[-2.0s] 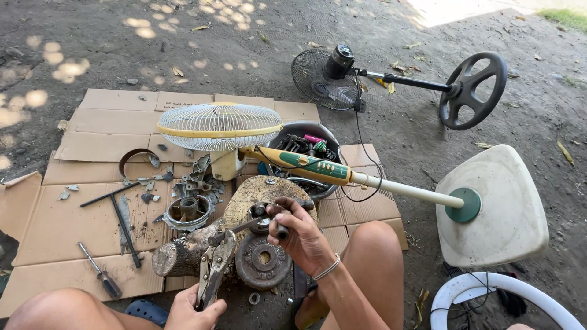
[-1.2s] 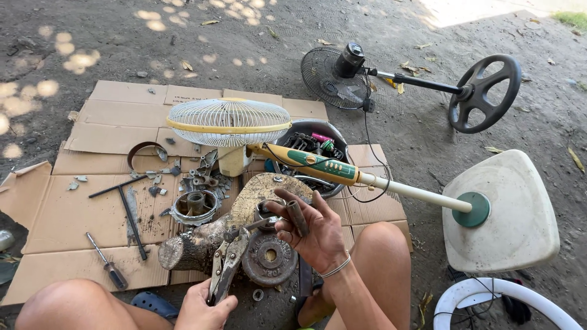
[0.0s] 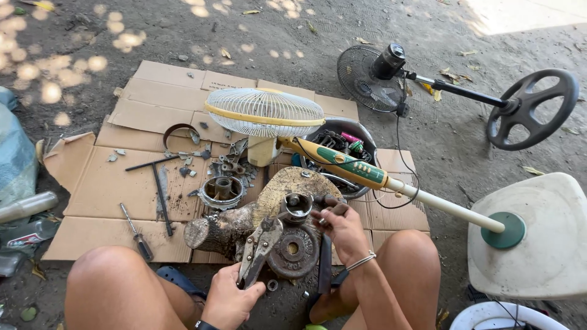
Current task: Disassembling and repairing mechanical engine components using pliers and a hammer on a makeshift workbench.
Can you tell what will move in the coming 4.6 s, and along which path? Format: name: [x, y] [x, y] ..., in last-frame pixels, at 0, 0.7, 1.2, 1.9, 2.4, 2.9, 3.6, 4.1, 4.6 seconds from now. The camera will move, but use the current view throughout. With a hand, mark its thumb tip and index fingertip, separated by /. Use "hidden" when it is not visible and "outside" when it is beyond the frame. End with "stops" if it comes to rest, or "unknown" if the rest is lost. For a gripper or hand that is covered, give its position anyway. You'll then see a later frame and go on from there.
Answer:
locking pliers clamping a steel punch: [257, 254] [254, 251] [253, 248] [238, 232] [242, 245] stops
hollow steel piston pin: [334, 213] [364, 206] hidden hidden hidden hidden hidden hidden hidden
metal engine piston: [296, 207] [296, 207] [296, 207] [296, 207] [296, 207] [291, 205] [289, 232] [289, 233] [289, 208]
round iron weight plate: [293, 250] [293, 250] [293, 250] [293, 250] [293, 250] [293, 250] [293, 250] [286, 249] [287, 224]
left hand: [258, 286]/[256, 289] [256, 285]/[251, 291] [252, 281]/[251, 282] [239, 270]/[235, 273] [244, 279]/[239, 284] stops
right hand: [326, 211]/[329, 201] [370, 187]/[360, 188] [361, 186]/[355, 185] [289, 292]/[275, 251] [320, 229]/[315, 215] [302, 218]/[303, 211] [282, 252]/[285, 242] [285, 279]/[303, 264] [289, 249]/[298, 242]

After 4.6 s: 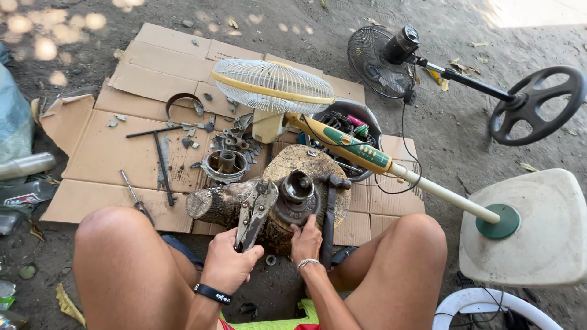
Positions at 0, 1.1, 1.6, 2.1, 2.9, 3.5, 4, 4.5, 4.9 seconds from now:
locking pliers clamping a steel punch: [253, 216] [252, 217] [252, 217] [262, 212] [281, 184] [285, 184] [284, 185] [282, 185] [285, 181]
metal engine piston: [297, 187] [302, 194] [302, 196] stops
left hand: [256, 250]/[250, 254] [255, 252]/[249, 255] [254, 253]/[248, 257] [252, 246]/[251, 248] [264, 212]/[262, 206] [269, 211]/[263, 207] [269, 212]/[263, 209] [267, 210]/[259, 207] [275, 208]/[268, 202]
right hand: [295, 227]/[304, 221] [301, 209]/[299, 208] [293, 209]/[295, 211] [290, 214]/[290, 210] [291, 215]/[291, 210] [289, 215]/[289, 213] [288, 214]/[288, 213] [287, 213]/[287, 212] [286, 212]/[288, 208]

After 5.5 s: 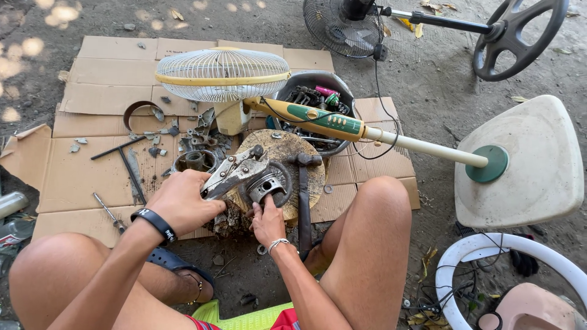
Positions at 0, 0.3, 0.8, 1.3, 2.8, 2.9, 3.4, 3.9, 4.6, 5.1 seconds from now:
locking pliers clamping a steel punch: [232, 174] [233, 174] [234, 177] [235, 181] [238, 156] [238, 156] [240, 160] [243, 161] [249, 156] [249, 159]
metal engine piston: [266, 188] [266, 187] [267, 188] [268, 187] [274, 178] stops
left hand: [226, 203]/[219, 197] [223, 204]/[218, 195] [220, 205]/[218, 199] [211, 210]/[214, 208] [217, 181]/[211, 179] [215, 180]/[210, 179] [217, 183]/[211, 184] [223, 184]/[215, 180] [225, 179]/[219, 175] [225, 184]/[218, 177]
right hand: [256, 204]/[259, 201] [256, 203]/[260, 200] [256, 205]/[261, 199] [260, 204]/[261, 201] [275, 198]/[277, 195] [276, 198]/[276, 197] [276, 199]/[276, 199] [274, 199]/[274, 199] [277, 189]/[281, 187] [277, 188]/[278, 187]

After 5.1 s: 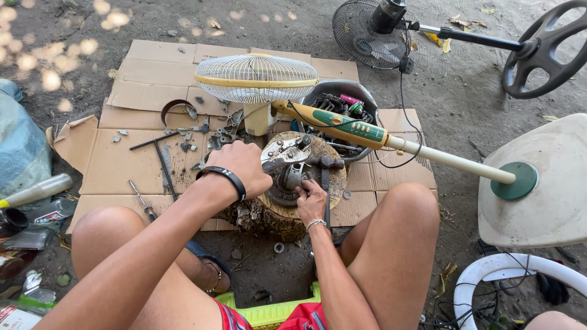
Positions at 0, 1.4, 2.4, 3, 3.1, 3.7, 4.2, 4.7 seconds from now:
locking pliers clamping a steel punch: [280, 153] [279, 144] [286, 138] [260, 198] [257, 200] [220, 166] [208, 150] [201, 143]
metal engine piston: [294, 176] [296, 168] [296, 168] [296, 168] [296, 168] [296, 168] [296, 168] [271, 137]
ball-peen hammer: [326, 194] [354, 179] [400, 150] [361, 188] [362, 189] [327, 179] [315, 192] hidden
left hand: [256, 174]/[249, 169] [259, 168]/[249, 165] [272, 163]/[258, 160] [249, 206]/[238, 204] [244, 212]/[233, 210] [207, 191]/[210, 189] [193, 179]/[198, 179] [195, 170]/[182, 166]
right hand: [299, 187]/[299, 186] [334, 192]/[336, 207] [381, 200]/[390, 177] [359, 222]/[360, 217] [361, 220]/[360, 220] [324, 198]/[337, 185] [314, 184]/[324, 176] [284, 143]/[296, 131]

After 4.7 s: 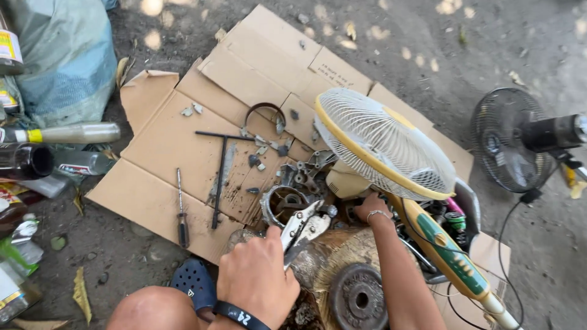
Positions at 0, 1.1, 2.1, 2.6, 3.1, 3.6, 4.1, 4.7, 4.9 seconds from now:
locking pliers clamping a steel punch: [302, 230] [298, 227] [307, 240] [310, 244] [315, 255] [315, 254] [316, 253] [324, 260] [324, 260]
metal engine piston: [355, 210] [344, 203] [385, 315] [391, 321] [388, 321] [387, 315] [392, 302] [387, 290] [390, 292]
left hand: [282, 267]/[268, 250] [279, 259]/[269, 248] [284, 268]/[280, 242] [283, 272]/[279, 247] [291, 283]/[290, 254] [297, 282]/[290, 254] [299, 285]/[289, 254] [303, 288]/[295, 265] [301, 289]/[295, 260]
right hand: [355, 208]/[373, 200] [353, 213]/[362, 204] [358, 316]/[397, 286] [358, 313]/[395, 293] [356, 312]/[399, 300] [357, 307]/[394, 301] [366, 303]/[399, 290] [382, 289]/[397, 284] [373, 296]/[403, 283]

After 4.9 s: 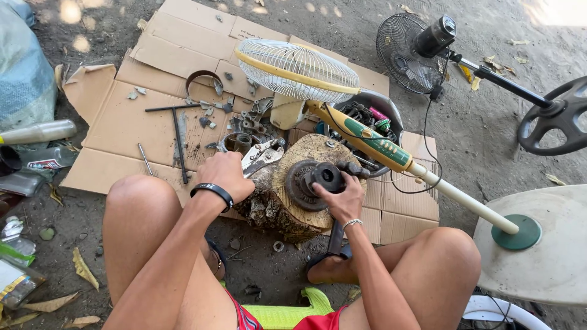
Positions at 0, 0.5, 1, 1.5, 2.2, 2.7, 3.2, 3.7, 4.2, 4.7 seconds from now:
locking pliers clamping a steel punch: [260, 158] [263, 163] [278, 165] [279, 177] [304, 181] [302, 190] [311, 188] [316, 174] [315, 168] [307, 185]
metal engine piston: [325, 178] [314, 178] [312, 174] [311, 175] [311, 182] [313, 185] [313, 185] [313, 185] [313, 185] hidden
ball-peen hammer: [339, 220] [339, 220] [339, 220] [339, 220] [339, 220] [345, 199] [353, 204] [465, 209] [402, 225] [387, 237]
left hand: [245, 180]/[239, 167] [248, 184]/[243, 172] [265, 190]/[262, 174] [257, 205]/[262, 187] [277, 204]/[275, 190] [274, 209]/[273, 195] [287, 205]/[278, 195] [291, 193]/[279, 189] [295, 191]/[280, 183] [287, 209]/[273, 198]
right hand: [314, 186]/[338, 174] [305, 192]/[331, 169] [307, 193]/[331, 166] [308, 193]/[330, 168] [305, 196]/[330, 171] [331, 207]/[347, 204] [338, 193]/[343, 203] [423, 232]/[417, 235] [387, 235]/[385, 239] [372, 258]/[372, 259]

